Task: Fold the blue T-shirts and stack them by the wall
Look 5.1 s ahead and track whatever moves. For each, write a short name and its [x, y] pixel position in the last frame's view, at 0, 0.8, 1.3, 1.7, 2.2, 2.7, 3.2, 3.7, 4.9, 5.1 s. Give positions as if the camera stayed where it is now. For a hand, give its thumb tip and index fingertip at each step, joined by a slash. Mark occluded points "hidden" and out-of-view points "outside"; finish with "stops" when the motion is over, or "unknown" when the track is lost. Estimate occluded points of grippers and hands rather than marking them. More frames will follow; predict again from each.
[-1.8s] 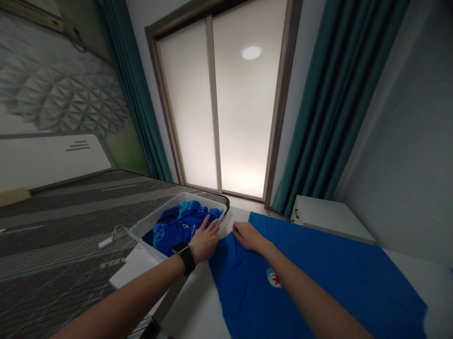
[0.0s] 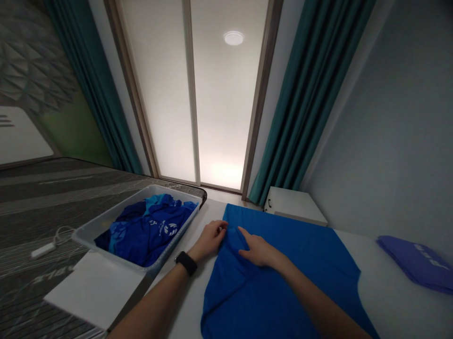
blue T-shirt with round sleeve logo: [282, 269] [283, 277] [281, 278] [279, 283] [280, 286] [281, 287] [283, 291] [285, 294] stops
left hand: [224, 232]/[229, 227] [226, 231]/[228, 233] [226, 228]/[228, 227] [226, 231]/[228, 230] [227, 230]/[228, 230] [227, 232]/[229, 230] [228, 234]/[230, 230] [224, 276]/[223, 278] [206, 304]/[211, 307] [211, 289]/[213, 287]
right hand: [240, 253]/[238, 228] [255, 257]/[251, 257] [260, 254]/[252, 244] [282, 250]/[273, 251] [259, 259]/[259, 262] [261, 258]/[254, 249] [285, 257]/[275, 255] [267, 257]/[262, 258] [264, 266]/[256, 255] [264, 268]/[256, 257]

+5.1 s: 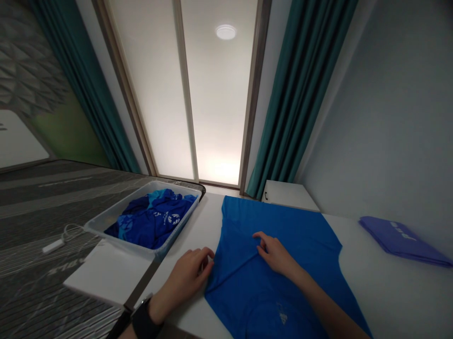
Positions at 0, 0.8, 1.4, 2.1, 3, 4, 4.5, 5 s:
blue T-shirt with round sleeve logo: [277, 264] [277, 263] [275, 258] [274, 258] [274, 259] [276, 254] stops
left hand: [212, 263]/[214, 262] [212, 266]/[214, 273] [219, 220]/[224, 221] [221, 218]/[218, 224] [219, 218]/[221, 218] [218, 219]/[220, 218] [214, 221]/[219, 219] [213, 222]/[218, 219]
right hand: [258, 246]/[251, 239] [258, 248]/[250, 244] [259, 246]/[250, 244] [259, 246]/[250, 243] [255, 245]/[249, 243] [229, 215]/[226, 212] [228, 216]/[225, 210] [234, 218]/[230, 215]

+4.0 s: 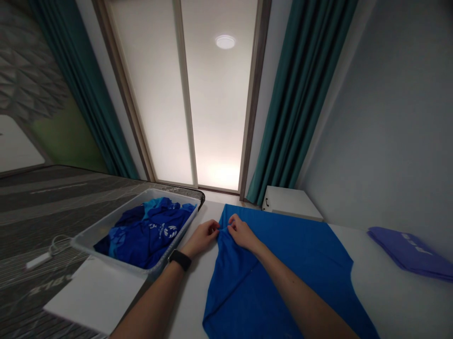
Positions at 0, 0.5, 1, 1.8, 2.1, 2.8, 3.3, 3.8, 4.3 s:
right hand: [230, 226]/[226, 223] [230, 228]/[226, 220] [236, 230]/[231, 226] [226, 226]/[224, 218] [229, 229]/[223, 226] [225, 228]/[224, 221] [256, 243]/[255, 249] [257, 248]/[253, 248] [259, 250]/[251, 244]

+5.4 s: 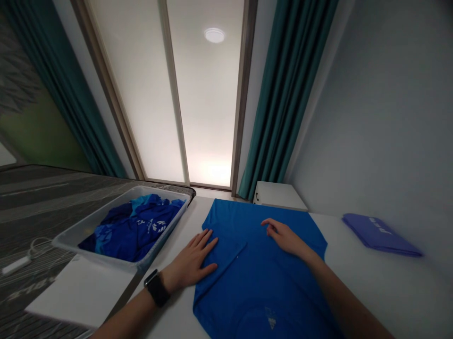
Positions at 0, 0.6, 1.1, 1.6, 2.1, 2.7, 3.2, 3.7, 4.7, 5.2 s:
left hand: [216, 266]/[220, 239] [197, 297]/[201, 295] [192, 298]/[196, 301] [189, 296]/[191, 303] [194, 304]/[197, 302] [200, 247]/[204, 242] [207, 224]/[206, 226] [206, 226]/[206, 228] [207, 229]/[211, 225] [215, 253]/[215, 231]
right hand: [267, 227]/[260, 226] [253, 234]/[246, 238] [243, 243]/[245, 247] [246, 247]/[247, 250] [209, 248]/[203, 234] [218, 225]/[213, 223] [215, 222]/[216, 223] [218, 224]/[220, 222] [220, 222]/[215, 218] [221, 220]/[216, 215]

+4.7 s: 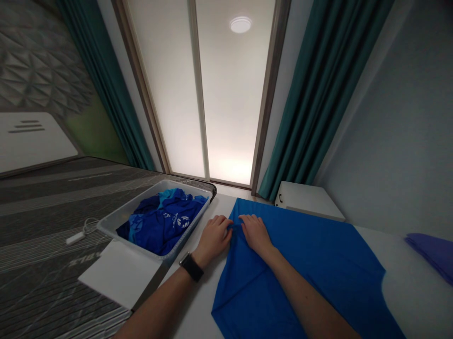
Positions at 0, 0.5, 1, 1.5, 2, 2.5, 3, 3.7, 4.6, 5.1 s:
blue T-shirt with round sleeve logo: [296, 271] [296, 270] [296, 272] [296, 272] [301, 284] stops
left hand: [230, 229]/[234, 226] [239, 258]/[239, 233] [233, 250]/[233, 224] [233, 261]/[235, 230] [229, 258]/[235, 232] [234, 264]/[238, 241] [223, 305]/[235, 270] [228, 308]/[240, 272] [260, 266]/[265, 239] [265, 278]/[270, 248]
right hand: [243, 223]/[238, 218] [245, 222]/[239, 215] [235, 249]/[229, 232] [232, 254]/[229, 234] [241, 272]/[231, 251] [243, 273]/[236, 248] [247, 270]/[242, 245] [247, 271]/[241, 247] [283, 255]/[276, 237] [311, 268]/[301, 250]

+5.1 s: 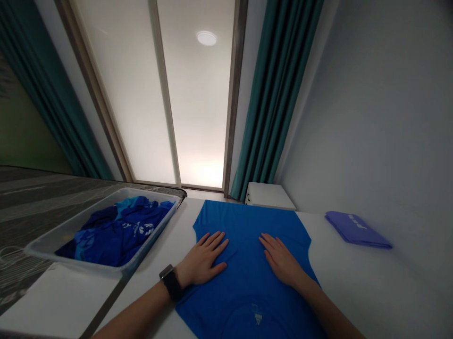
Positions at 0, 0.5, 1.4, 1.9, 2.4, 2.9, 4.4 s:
left hand: [226, 266]/[231, 240] [226, 265]/[232, 241] [240, 333]/[252, 277] [243, 337]/[250, 275] [223, 247]/[223, 226] [215, 217]/[214, 207] [210, 205]/[208, 200]
right hand: [263, 251]/[258, 238] [263, 262]/[259, 244] [254, 289]/[258, 260] [257, 292]/[257, 263] [268, 259]/[264, 242] [275, 230]/[276, 221] [267, 225]/[272, 216]

